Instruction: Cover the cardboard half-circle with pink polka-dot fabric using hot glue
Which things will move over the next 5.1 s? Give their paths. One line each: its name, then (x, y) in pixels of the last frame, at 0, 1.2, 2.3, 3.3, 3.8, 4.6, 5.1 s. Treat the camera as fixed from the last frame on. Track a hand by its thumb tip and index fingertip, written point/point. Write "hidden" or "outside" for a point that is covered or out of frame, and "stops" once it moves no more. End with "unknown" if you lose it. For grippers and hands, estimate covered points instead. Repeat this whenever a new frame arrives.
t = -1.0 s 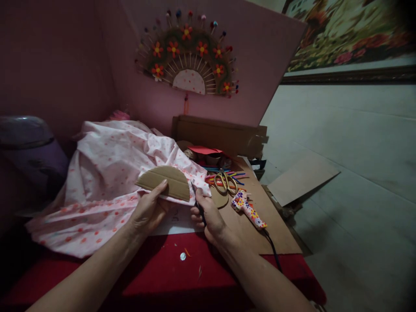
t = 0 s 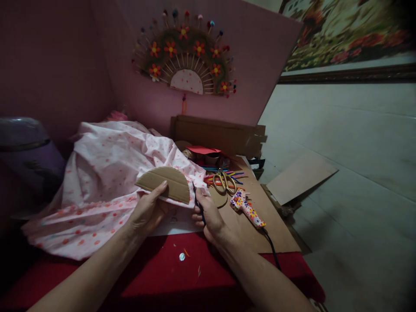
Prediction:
cardboard half-circle: (166, 183) (165, 184) (173, 127) (172, 188) (171, 185) stops
pink polka-dot fabric: (114, 184) (115, 184) (121, 153) (133, 168) stops
black thread snips: (198, 201) (198, 201) (198, 198) (208, 204) (205, 205) (202, 200) (201, 201)
left hand: (167, 184)/(169, 173) (167, 184)/(169, 173) (175, 123)/(177, 113) (174, 187)/(176, 181) (172, 184)/(175, 175) stops
right hand: (195, 187)/(196, 202) (195, 186)/(196, 201) (198, 184)/(193, 201) (206, 184)/(201, 200) (203, 192)/(199, 207) (202, 185)/(198, 201) (199, 185)/(197, 200)

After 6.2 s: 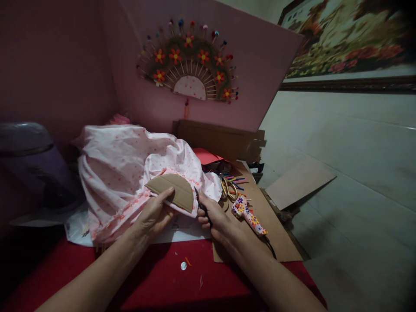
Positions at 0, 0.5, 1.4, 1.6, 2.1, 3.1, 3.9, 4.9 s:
black thread snips: (202, 206) (200, 205) (200, 200) (200, 199) (205, 200) (205, 198) (205, 198) (200, 192)
right hand: (197, 188)/(199, 204) (196, 191)/(199, 205) (196, 187)/(200, 203) (200, 189)/(200, 203) (199, 186)/(199, 201) (197, 184)/(199, 200) (198, 183)/(199, 199) (183, 200)/(185, 198)

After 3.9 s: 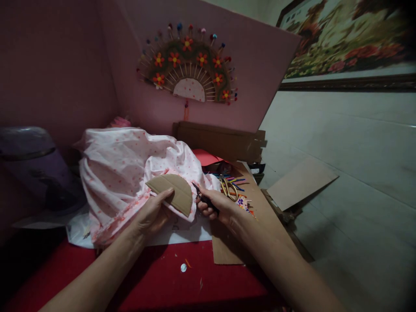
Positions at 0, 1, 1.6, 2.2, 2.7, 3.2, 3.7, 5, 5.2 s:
cardboard half-circle: (173, 192) (173, 193) (182, 197) (185, 199) (184, 201) stops
left hand: (175, 190)/(179, 181) (174, 192)/(177, 183) (155, 177)/(168, 172) (156, 187)/(171, 181) (168, 187)/(175, 181) (168, 194)/(174, 181) (165, 186)/(171, 180) (176, 194)/(182, 188) (180, 197)/(185, 190)
right hand: (198, 184)/(199, 201) (182, 202)/(184, 200) (197, 206)/(197, 202) (197, 208)/(200, 206) (196, 210)/(200, 210) (195, 210)/(200, 209) (194, 211)/(195, 209) stops

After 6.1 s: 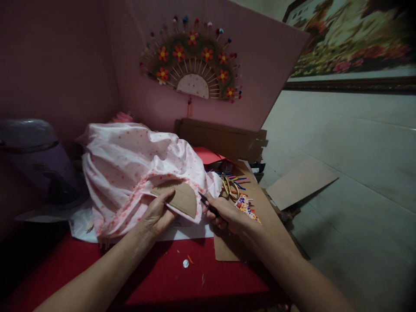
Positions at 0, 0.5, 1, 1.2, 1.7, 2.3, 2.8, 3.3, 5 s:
cardboard half-circle: (178, 197) (177, 195) (176, 193) (175, 195) (174, 196) (170, 195) stops
black thread snips: (209, 205) (209, 205) (208, 203) (208, 203) (211, 190) (202, 203) (199, 197) (197, 193) hidden
left hand: (176, 190)/(180, 183) (174, 187)/(176, 180) (172, 187)/(174, 178) (172, 188)/(174, 180) (172, 189)/(172, 180) (167, 189)/(169, 180) (168, 188)/(168, 182) (167, 188)/(167, 182) (165, 188)/(166, 178)
right hand: (204, 191)/(203, 210) (201, 188)/(203, 205) (204, 187)/(202, 204) (204, 187)/(201, 207) (210, 178)/(207, 198) (198, 188)/(196, 210) (192, 181)/(194, 200) (190, 181)/(196, 198) unknown

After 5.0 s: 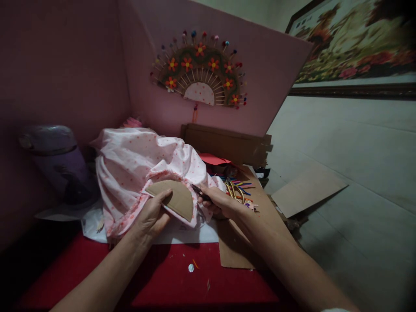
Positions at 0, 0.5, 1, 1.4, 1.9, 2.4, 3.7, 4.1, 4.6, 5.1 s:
cardboard half-circle: (174, 197) (176, 198) (177, 199) (177, 198) (178, 199) (178, 199) (180, 202) stops
left hand: (172, 191)/(173, 181) (174, 192)/(175, 182) (175, 192)/(175, 185) (174, 192)/(174, 185) (175, 192)/(176, 186) (176, 192)/(177, 184) (178, 194)/(180, 188) (178, 194)/(179, 188) (181, 196)/(183, 189) (181, 196)/(183, 191)

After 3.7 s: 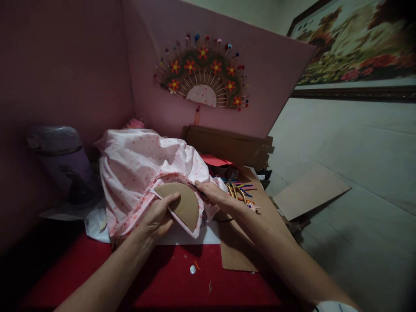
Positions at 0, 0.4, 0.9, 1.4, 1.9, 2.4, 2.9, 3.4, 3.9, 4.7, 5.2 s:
left hand: (180, 195)/(182, 189) (180, 194)/(181, 189) (183, 197)/(185, 190) (183, 197)/(185, 191) (183, 198)/(185, 193) (183, 197)/(185, 192) (185, 199)/(187, 194) (187, 200)/(189, 195) stops

